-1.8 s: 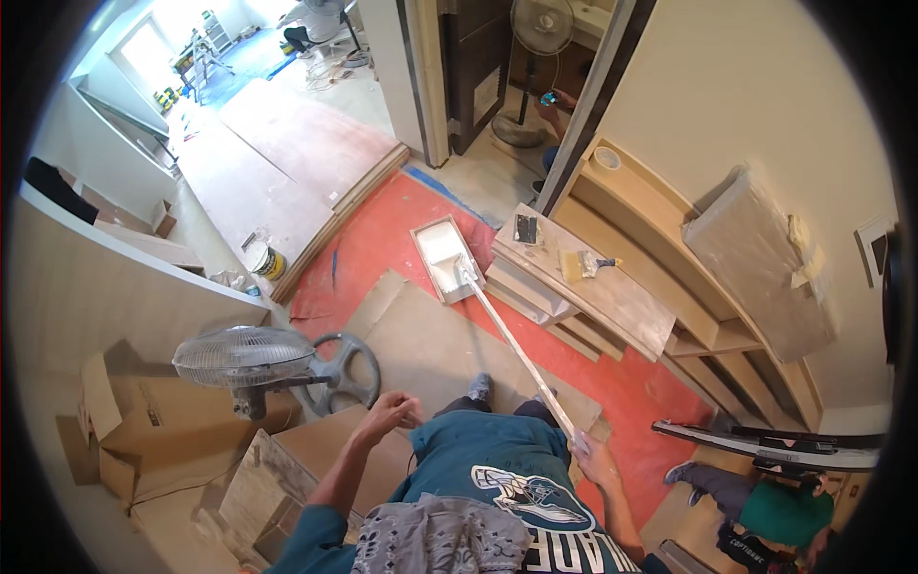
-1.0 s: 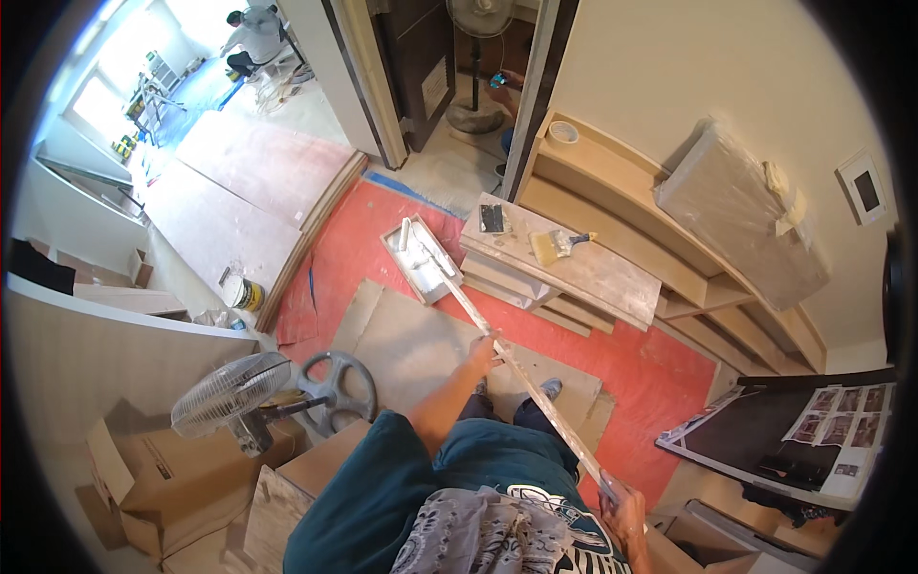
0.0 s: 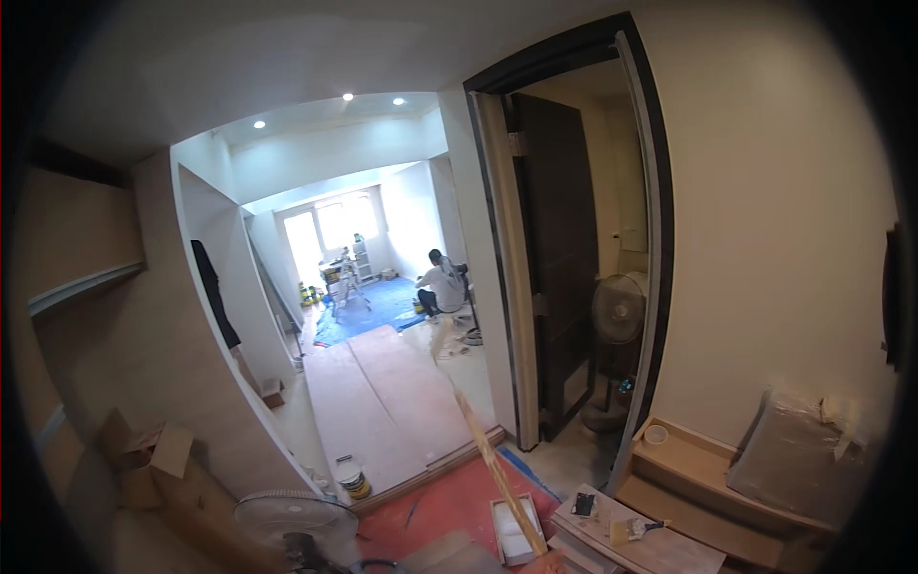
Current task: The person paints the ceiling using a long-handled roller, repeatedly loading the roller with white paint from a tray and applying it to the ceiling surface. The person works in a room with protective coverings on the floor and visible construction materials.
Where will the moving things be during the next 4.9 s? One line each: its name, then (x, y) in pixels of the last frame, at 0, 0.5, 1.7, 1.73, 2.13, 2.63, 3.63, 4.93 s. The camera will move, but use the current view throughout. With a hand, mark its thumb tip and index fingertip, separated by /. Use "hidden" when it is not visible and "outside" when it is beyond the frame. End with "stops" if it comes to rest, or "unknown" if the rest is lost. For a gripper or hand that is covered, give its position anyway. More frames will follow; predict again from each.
paint roller with long wooden handle: (488, 456) (518, 322) (610, 219) (606, 215) (555, 189) (575, 199) (634, 217) (564, 209)
left hand: (563, 549)/(557, 564) (579, 369)/(579, 376) (639, 263)/(618, 249) (631, 257)/(613, 244) (565, 212)/(559, 211) (584, 220)/(567, 222) (678, 286)/(660, 271) (569, 232)/(554, 236)
right hand: outside (655, 560)/(663, 544) (671, 341)/(657, 327) (665, 332)/(651, 319) (607, 268)/(599, 270) (635, 290)/(623, 288) (711, 376)/(701, 371) (625, 313)/(612, 302)

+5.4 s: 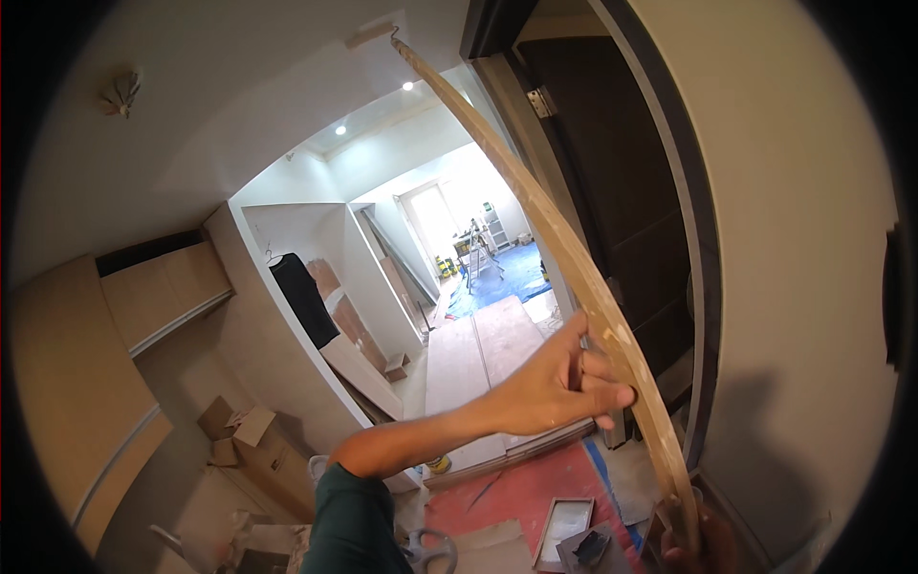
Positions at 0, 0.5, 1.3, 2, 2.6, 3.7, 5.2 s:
paint roller with long wooden handle: (559, 238) (545, 229) (470, 191) (503, 212) (556, 247) (538, 257) (530, 187)
left hand: (627, 393)/(623, 329) (607, 327)/(589, 304) (485, 195)/(493, 208) (537, 247)/(530, 245) (638, 417)/(626, 360) (619, 376)/(607, 343) (554, 205)/(546, 204)
right hand: (667, 552)/(672, 526) (656, 515)/(665, 469) (523, 287)/(524, 279) (610, 412)/(613, 383) outside/(683, 557) (639, 562)/(657, 526) (605, 299)/(607, 278)

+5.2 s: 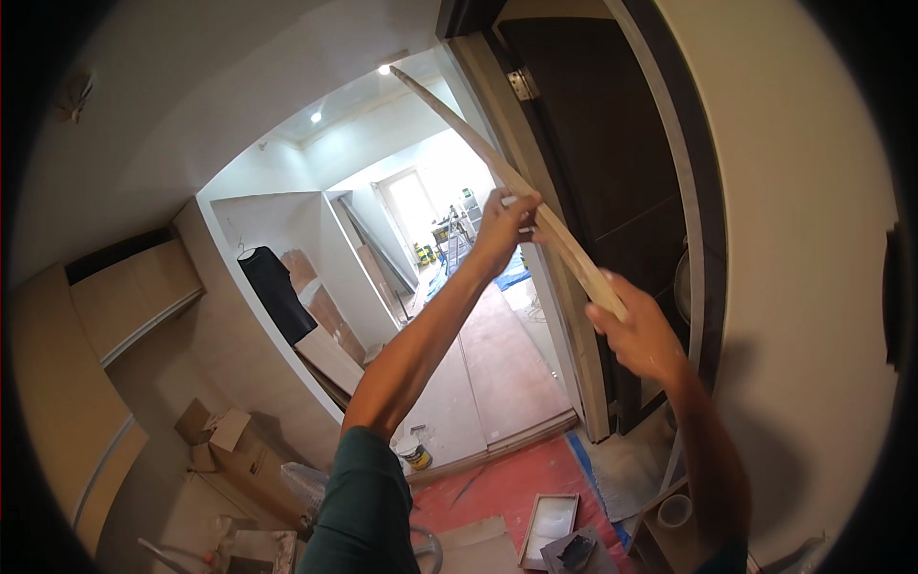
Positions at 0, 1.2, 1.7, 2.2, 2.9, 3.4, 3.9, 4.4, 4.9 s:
paint roller with long wooden handle: (508, 175) (632, 230) (596, 213) (530, 158) (579, 176) (656, 193) (615, 211) (560, 228) (465, 173)
left hand: (536, 195)/(527, 194) (722, 435)/(709, 397) (664, 308)/(641, 281) (563, 170)/(552, 179) (627, 211)/(606, 211) (754, 358)/(736, 314) (708, 358)/(689, 329) (664, 444)/(653, 385) (538, 217)/(531, 235)
right hand: (594, 307)/(596, 281) (722, 551)/(737, 510) (708, 472)/(713, 422) (629, 289)/(624, 260) (691, 362)/(695, 321) (761, 501)/(780, 459) (727, 513)/(740, 471) (678, 570)/(693, 530) (603, 392)/(604, 352)

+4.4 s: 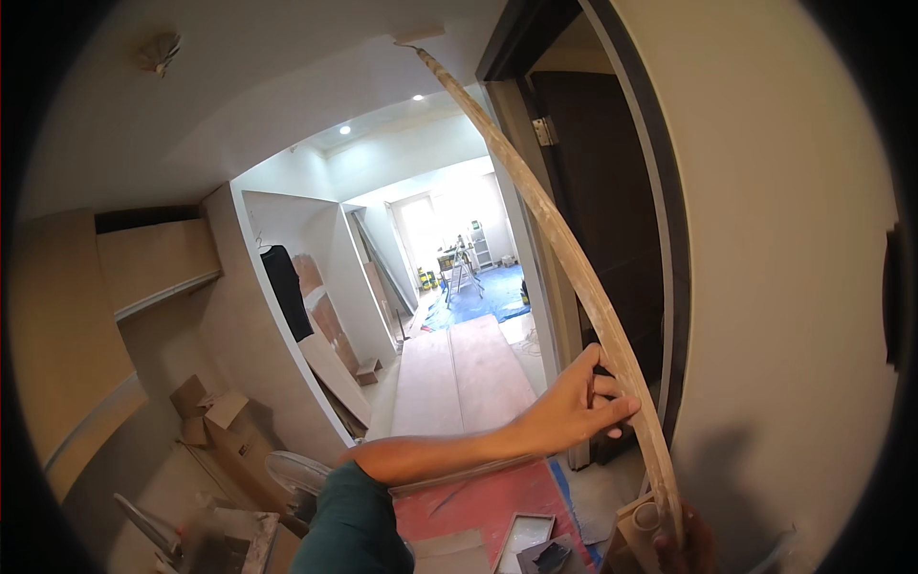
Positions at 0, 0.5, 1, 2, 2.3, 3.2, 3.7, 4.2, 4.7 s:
paint roller with long wooden handle: (564, 248) (498, 203) (465, 207) (465, 269) (473, 288) (443, 242) (422, 217) (434, 261) (467, 285)
left hand: (633, 400)/(625, 363) (548, 243)/(541, 257) (504, 239)/(501, 247) (511, 362)/(511, 341) (534, 432)/(536, 397) (481, 270)/(475, 279) (448, 229)/(448, 241) (467, 309)/(465, 310) (531, 429)/(528, 390)
right hand: (653, 540)/(665, 508) (588, 377)/(590, 350) (528, 328)/(533, 305) (550, 514)/(564, 476) (566, 573)/(588, 535) (511, 414)/(522, 378) (468, 331)/(476, 307) (499, 445)/(512, 406) (565, 555)/(581, 525)

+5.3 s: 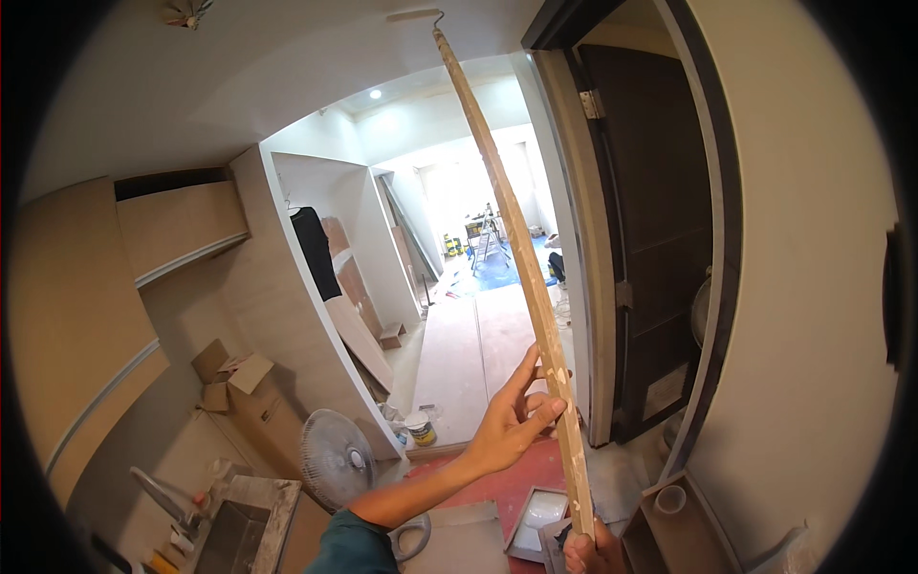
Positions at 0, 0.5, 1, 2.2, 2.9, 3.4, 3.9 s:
paint roller with long wooden handle: (526, 261) (524, 255) (492, 225) (517, 357) (537, 573) outside outside
left hand: (561, 404)/(537, 345) (567, 402)/(539, 333) (509, 263)/(506, 236) (537, 368)/(536, 382) outside outside (414, 559)/(413, 560)
right hand: (578, 535)/(573, 540) (585, 544)/(582, 550) (540, 402)/(533, 399) outside outside outside outside

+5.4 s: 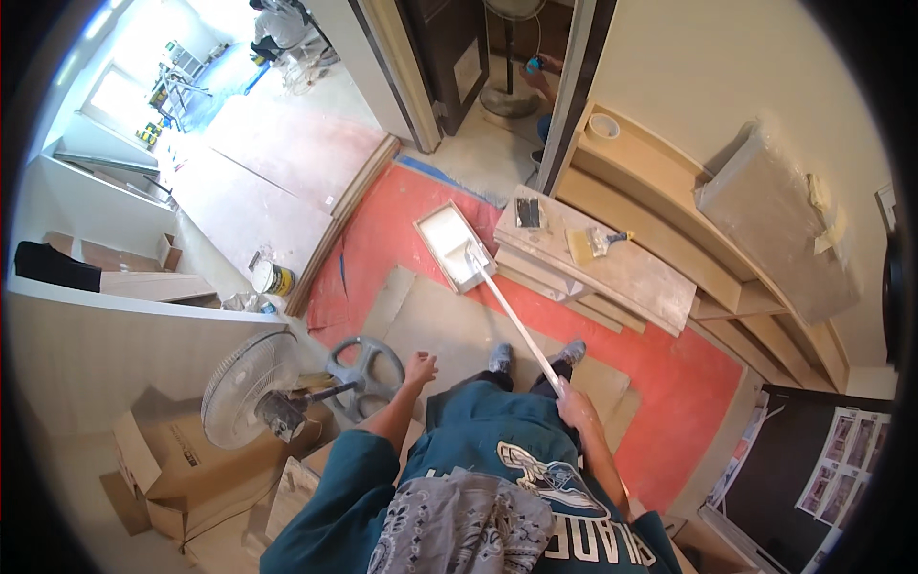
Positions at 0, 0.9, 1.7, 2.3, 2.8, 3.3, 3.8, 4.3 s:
left hand: (435, 356)/(427, 353) (432, 361)/(424, 359) (434, 352)/(429, 349) (442, 352)/(441, 349) (443, 354)/(442, 352) (441, 353)/(439, 350) (445, 354)/(443, 352) (447, 354)/(447, 352)
right hand: (560, 400)/(563, 378) (564, 407)/(561, 383) (568, 403)/(565, 380) (581, 426)/(581, 403) (573, 409)/(573, 387) (572, 406)/(572, 386) (572, 415)/(573, 395) (573, 407)/(574, 388)

